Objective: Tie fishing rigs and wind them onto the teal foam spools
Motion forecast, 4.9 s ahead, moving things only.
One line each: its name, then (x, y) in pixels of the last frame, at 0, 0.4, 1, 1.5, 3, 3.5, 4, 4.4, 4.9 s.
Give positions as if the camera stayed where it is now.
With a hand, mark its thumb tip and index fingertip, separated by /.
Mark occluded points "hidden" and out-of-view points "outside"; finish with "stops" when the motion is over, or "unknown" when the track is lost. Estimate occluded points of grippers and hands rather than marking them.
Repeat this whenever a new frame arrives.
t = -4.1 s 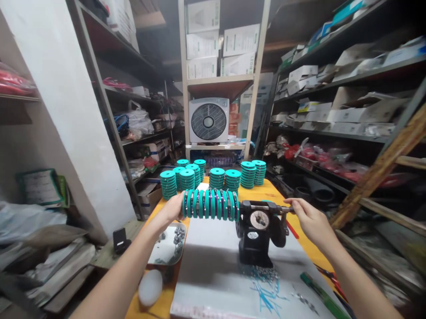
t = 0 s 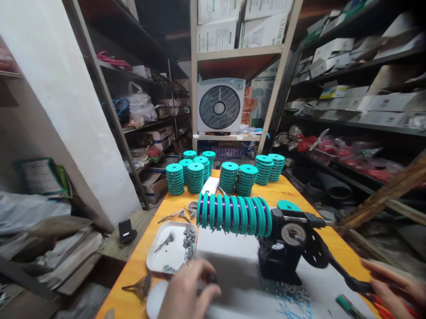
stack of teal foam spools: (234, 215) (234, 215) (234, 215) (223, 212) (118, 225) (173, 251) (286, 171) (270, 179) (269, 182)
small dark spindle nut: (212, 280) (206, 291) (208, 293) (208, 293) (208, 293) hidden hidden hidden hidden
left hand: (212, 284)/(212, 275) (208, 285)/(211, 275) (190, 213)/(192, 202) (180, 214)/(184, 204) unknown

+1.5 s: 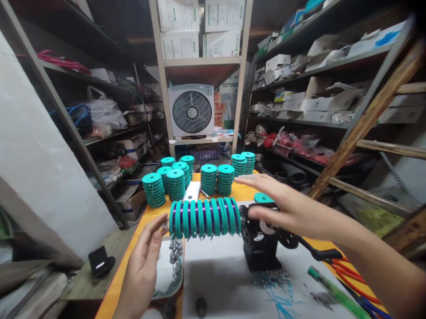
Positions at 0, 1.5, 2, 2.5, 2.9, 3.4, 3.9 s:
stack of teal foam spools: (205, 219) (80, 264) (152, 281) (257, 167) (245, 176) (245, 179) (244, 179)
right hand: (248, 215)/(234, 181) (123, 296)/(127, 230) outside/(192, 234) (254, 185)/(251, 172) (245, 191)/(241, 174) (244, 182)/(248, 166) (243, 181)/(250, 165)

